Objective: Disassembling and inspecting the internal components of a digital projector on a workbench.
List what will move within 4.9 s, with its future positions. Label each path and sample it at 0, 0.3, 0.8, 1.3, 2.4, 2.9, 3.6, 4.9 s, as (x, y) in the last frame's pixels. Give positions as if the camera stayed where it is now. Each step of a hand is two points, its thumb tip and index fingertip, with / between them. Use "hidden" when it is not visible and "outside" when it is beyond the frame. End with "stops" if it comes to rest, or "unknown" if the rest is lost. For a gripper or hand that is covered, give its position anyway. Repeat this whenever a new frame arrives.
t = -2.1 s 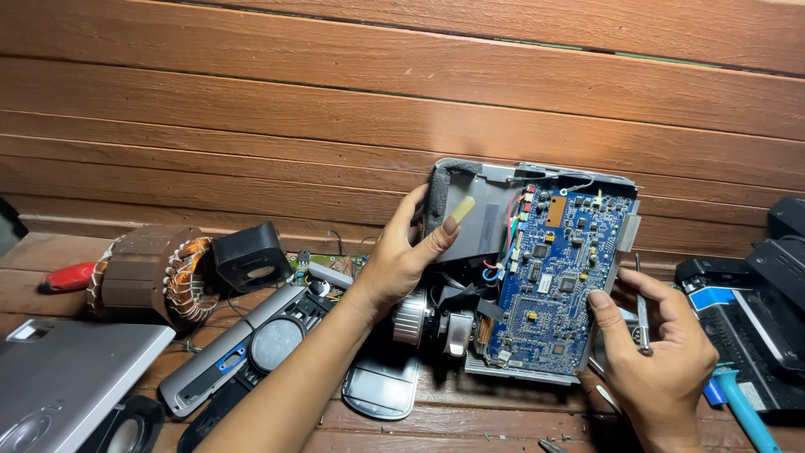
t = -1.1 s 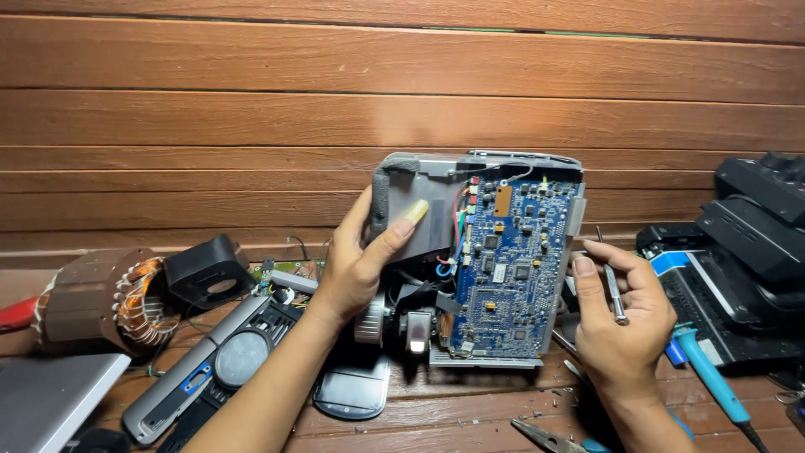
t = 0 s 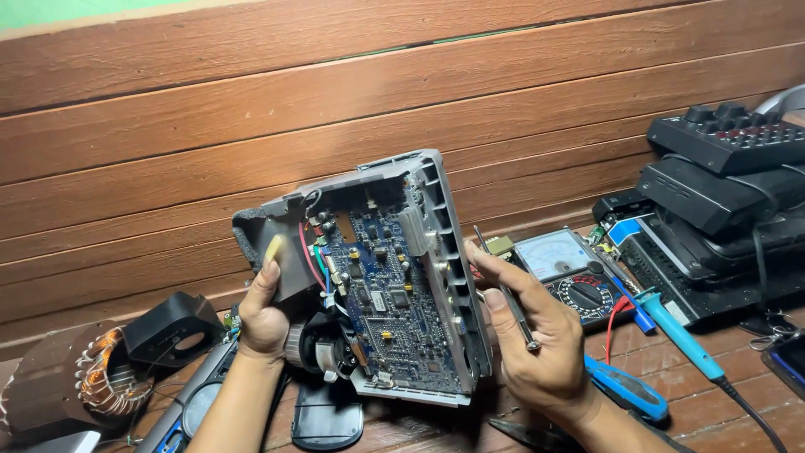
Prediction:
opened digital projector with blue circuit board: (371, 283) (375, 282) (377, 286) (373, 283) (403, 267) (402, 267) (407, 266) (413, 265)
small silver precision screwdriver: (511, 299) (519, 294) (535, 292) (536, 293) (547, 273) (585, 241) (573, 277) hidden
left hand: (272, 265)/(280, 237) (277, 263)/(290, 237) (281, 264)/(293, 238) (279, 264)/(288, 237) (314, 253)/(323, 223) (314, 249)/(332, 219) (327, 245)/(331, 213) (338, 254)/(319, 215)
right hand: (492, 294)/(477, 254) (499, 286)/(487, 248) (519, 293)/(498, 247) (519, 290)/(497, 251) (525, 257)/(522, 223) (581, 221)/(548, 229) (564, 299)/(585, 278) (538, 350)/(566, 343)

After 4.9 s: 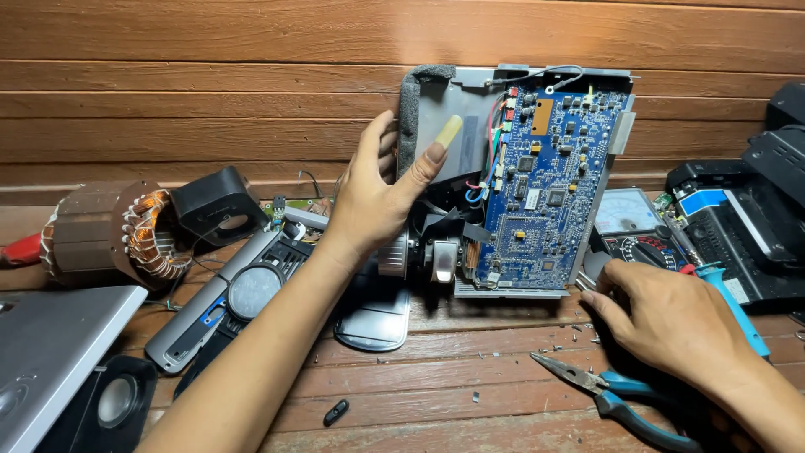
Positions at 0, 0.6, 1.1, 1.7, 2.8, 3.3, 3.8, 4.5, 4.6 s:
left hand: (437, 153)/(402, 111) (480, 285)/(406, 212) (475, 267)/(410, 223) (476, 269)/(400, 207) (478, 127)/(451, 59) stops
right hand: (589, 300)/(619, 299) (552, 265)/(599, 198) (540, 243)/(584, 193) (539, 255)/(589, 193) (479, 266)/(480, 221) (471, 289)/(481, 222) (485, 300)/(477, 223) (518, 280)/(524, 227) (552, 255)/(590, 199)

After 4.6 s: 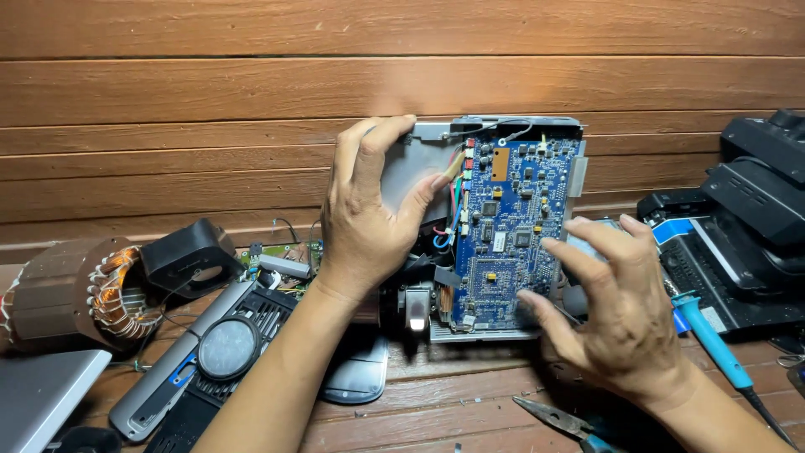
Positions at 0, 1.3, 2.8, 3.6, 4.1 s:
opened digital projector with blue circuit board: (475, 229) (479, 228) (466, 235) stops
right hand: (523, 296)/(553, 242) (535, 275)/(567, 207) (495, 223)/(521, 148) (468, 224)/(524, 132) (460, 225)/(516, 132)

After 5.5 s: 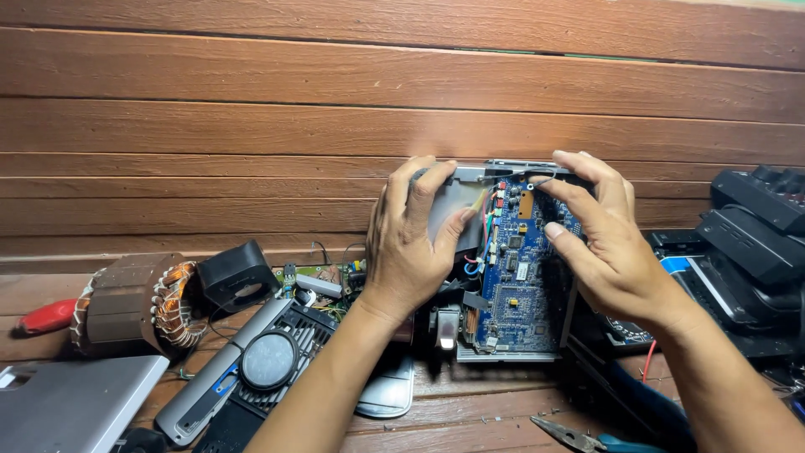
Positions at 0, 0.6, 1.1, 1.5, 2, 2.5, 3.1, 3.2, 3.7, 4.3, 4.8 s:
left hand: (466, 210)/(449, 167) (521, 296)/(493, 254) (519, 297)/(479, 277) (521, 300)/(484, 263) (505, 290)/(447, 214) (463, 253)/(466, 246) (456, 259)/(463, 263) (450, 258)/(464, 265) (436, 256)/(454, 239) (439, 256)/(464, 237) (473, 267)/(479, 270)
right hand: (554, 229)/(538, 186) (539, 242)/(543, 187) (553, 228)/(545, 191) (579, 226)/(548, 186) (584, 231)/(551, 185) (577, 238)/(551, 184) (568, 235)/(546, 190) (577, 234)/(545, 190) (583, 226)/(547, 190) (566, 231)/(547, 189) (563, 231)/(547, 190)

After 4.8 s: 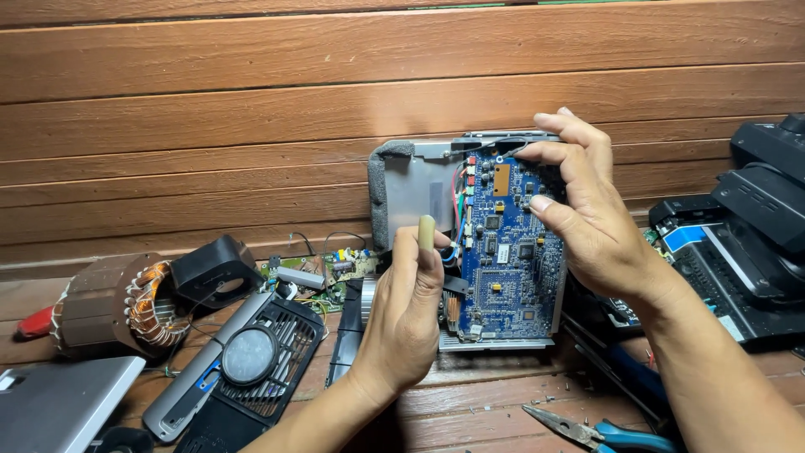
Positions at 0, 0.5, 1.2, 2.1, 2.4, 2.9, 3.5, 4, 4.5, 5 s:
left hand: (425, 251)/(447, 253) (438, 266)/(453, 257) (463, 293)/(455, 239) (479, 300)/(444, 254) (385, 201)/(323, 167) (392, 206)/(376, 181) (393, 208)/(400, 187) (394, 212)/(397, 189) (395, 212)/(397, 188) (401, 224)/(391, 188)
right hand: (538, 204)/(520, 159) (536, 206)/(519, 160) (535, 205)/(519, 157) (529, 202)/(519, 155) (532, 202)/(520, 155) (578, 204)/(598, 135) (560, 250)/(559, 164) (536, 235)/(560, 156) (540, 228)/(560, 161) (556, 247)/(572, 167)

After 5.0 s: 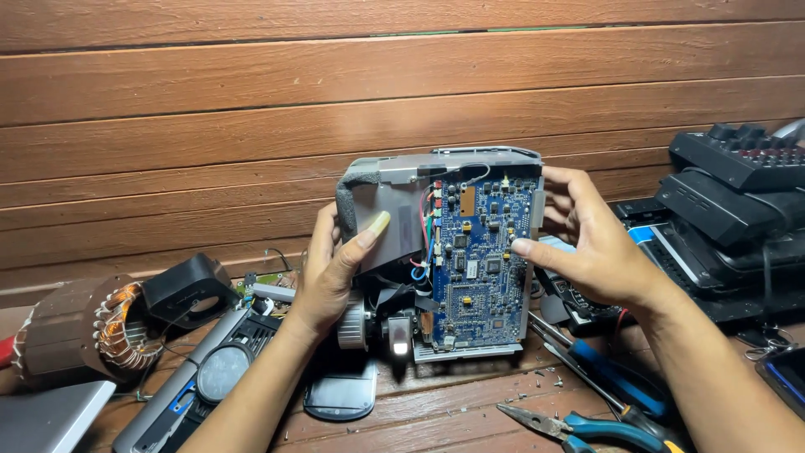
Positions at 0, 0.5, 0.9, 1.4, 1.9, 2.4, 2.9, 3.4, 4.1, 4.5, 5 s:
opened digital projector with blue circuit board: (440, 254) (440, 254) (443, 257) (453, 281) (456, 286) (444, 270) (447, 259) (448, 257) (495, 269) (497, 284) (471, 287)
left hand: (373, 236)/(364, 202) (369, 236)/(364, 202) (349, 234)/(356, 204) (331, 330)/(353, 231) (371, 308)/(349, 230) (358, 247)/(352, 193) (351, 237)/(341, 176) (363, 243)/(340, 176) (364, 204)/(409, 214) (389, 234)/(416, 233) (358, 208)/(422, 242)
right hand: (519, 251)/(530, 177) (511, 239)/(531, 180) (565, 192)/(532, 171) (582, 278)/(546, 188) (574, 291)/(544, 198) (559, 216)/(555, 178) (512, 328)/(501, 245) (516, 326)/(500, 246) (637, 441)/(623, 183) (569, 362)/(578, 205) (550, 356)/(558, 217)

